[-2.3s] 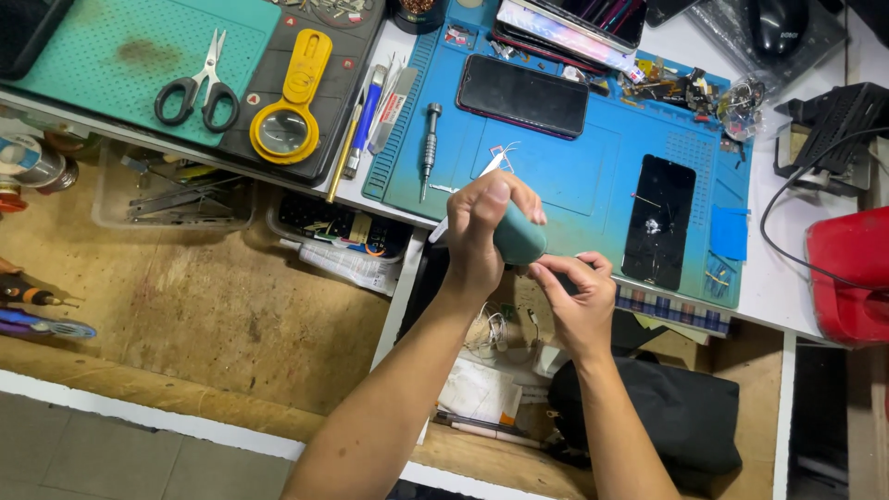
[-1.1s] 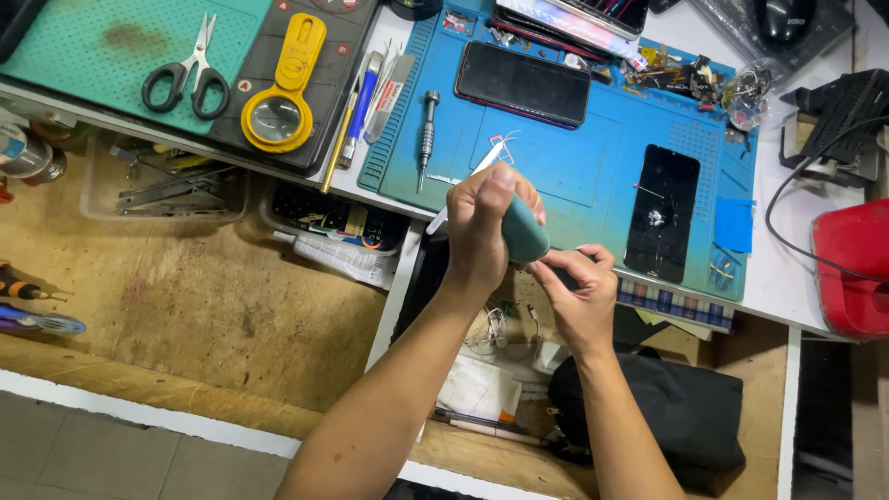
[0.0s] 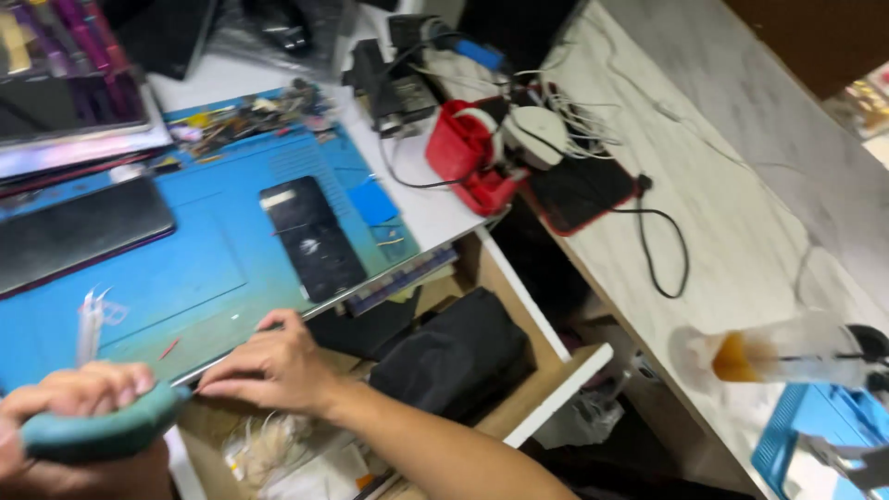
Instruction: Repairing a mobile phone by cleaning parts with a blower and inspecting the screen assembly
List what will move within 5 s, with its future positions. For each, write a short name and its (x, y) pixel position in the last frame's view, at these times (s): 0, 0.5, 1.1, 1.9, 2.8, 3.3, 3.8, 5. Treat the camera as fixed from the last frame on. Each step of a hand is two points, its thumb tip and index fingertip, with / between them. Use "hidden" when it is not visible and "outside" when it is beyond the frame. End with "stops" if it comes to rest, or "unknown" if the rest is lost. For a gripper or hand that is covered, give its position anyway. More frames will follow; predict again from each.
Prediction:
teal rubber air blower: (104, 428) (125, 422) (143, 418) (123, 410) (115, 423) (109, 434) (115, 428) (91, 434)

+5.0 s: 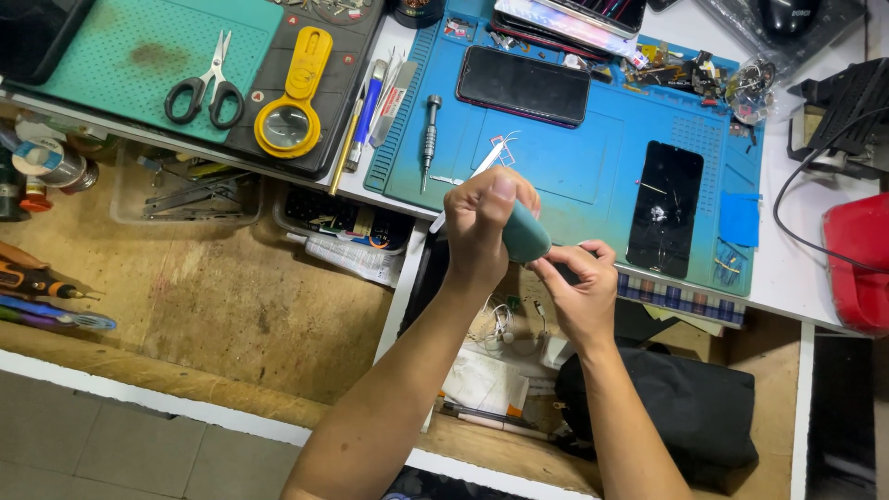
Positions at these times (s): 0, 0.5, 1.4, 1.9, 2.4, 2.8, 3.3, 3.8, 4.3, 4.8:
left hand: (509, 178)/(527, 215) (509, 178)/(533, 210) (509, 181)/(521, 218) (509, 181)/(534, 208) (514, 185)/(526, 219) (514, 184)/(526, 222) (488, 176)/(513, 210) (498, 171)/(526, 202) (493, 168)/(519, 205) (502, 177)/(511, 219)

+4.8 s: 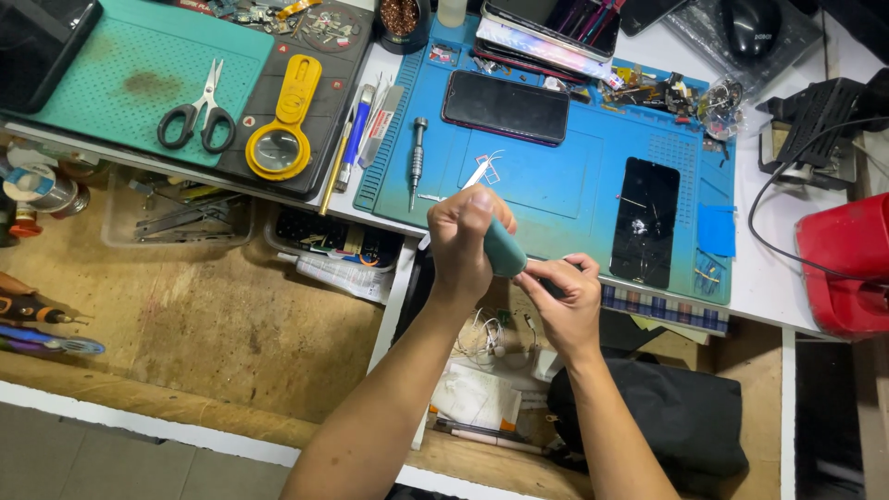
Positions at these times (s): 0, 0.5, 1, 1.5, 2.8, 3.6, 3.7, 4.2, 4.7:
left hand: (486, 195)/(496, 235) (483, 194)/(501, 231) (483, 190)/(506, 224) (498, 199)/(521, 227) (480, 193)/(497, 233) (483, 195)/(498, 237) (476, 194)/(491, 237) stops

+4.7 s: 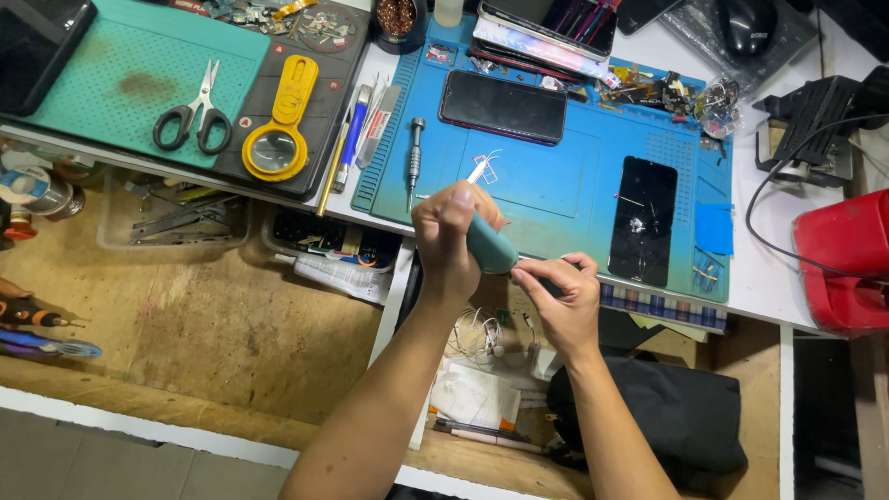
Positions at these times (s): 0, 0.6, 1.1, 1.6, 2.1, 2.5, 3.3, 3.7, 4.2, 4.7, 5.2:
teal rubber air blower: (490, 246) (505, 246) (510, 248) (510, 248) (508, 248) (504, 250) (500, 253) (367, 307) (339, 360) stops
left hand: (468, 190)/(483, 233) (484, 195)/(508, 226) (492, 200)/(513, 228) (491, 199)/(511, 227) (489, 197)/(508, 227) (486, 197)/(498, 237) (484, 200)/(490, 244) (411, 302)/(394, 314) (537, 251)/(545, 239) (526, 258)/(528, 252) (526, 257)/(524, 261)
right hand: (517, 272)/(516, 269) (518, 272)/(517, 269) (520, 272)/(518, 269) (519, 272)/(518, 270) (519, 272)/(517, 267) (519, 273)/(517, 267) (521, 272)/(518, 267) (525, 269)/(525, 264) (535, 272)/(539, 264) (538, 268)/(541, 269) (533, 273)/(534, 276)

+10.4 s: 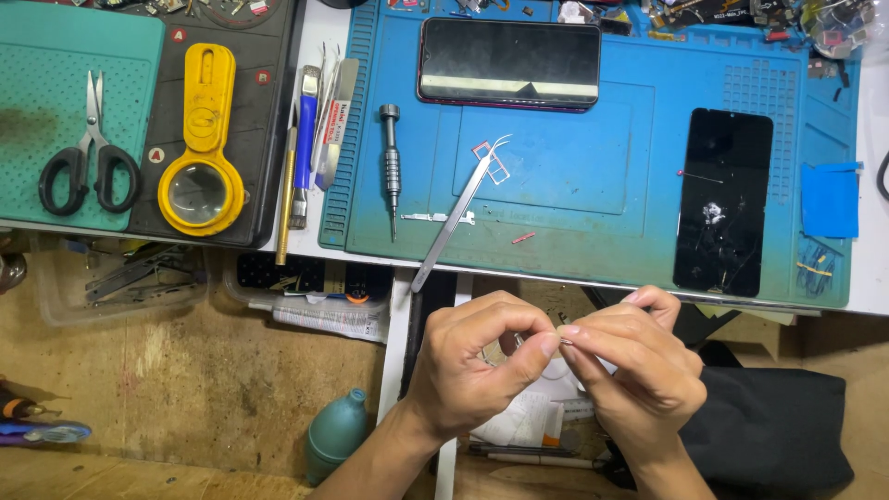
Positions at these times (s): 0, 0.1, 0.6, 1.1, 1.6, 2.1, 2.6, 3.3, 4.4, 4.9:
tiny phone part: (560, 337) (560, 338) (567, 338) (562, 334) (614, 292) (603, 283) stops
black smartphone body with screen: (508, 62) (508, 62) (508, 62) (508, 62) (508, 62) (508, 62) (524, 76) (517, 73) (526, 80) (534, 66)
left hand: (553, 335)/(548, 344) (552, 334)/(546, 343) (558, 340)/(559, 334) (558, 352)/(571, 348) (574, 303)/(565, 297) (540, 222)/(539, 227) (517, 124)/(539, 30) (519, 128)/(542, 31) (533, 137)/(553, 32) (572, 128)/(553, 41)
right hand: (563, 337)/(566, 338) (562, 335)/(566, 337) (574, 338)/(576, 338) (561, 329)/(556, 332) (620, 291)/(598, 296) (618, 279)/(597, 280) (613, 279)/(589, 281) stops

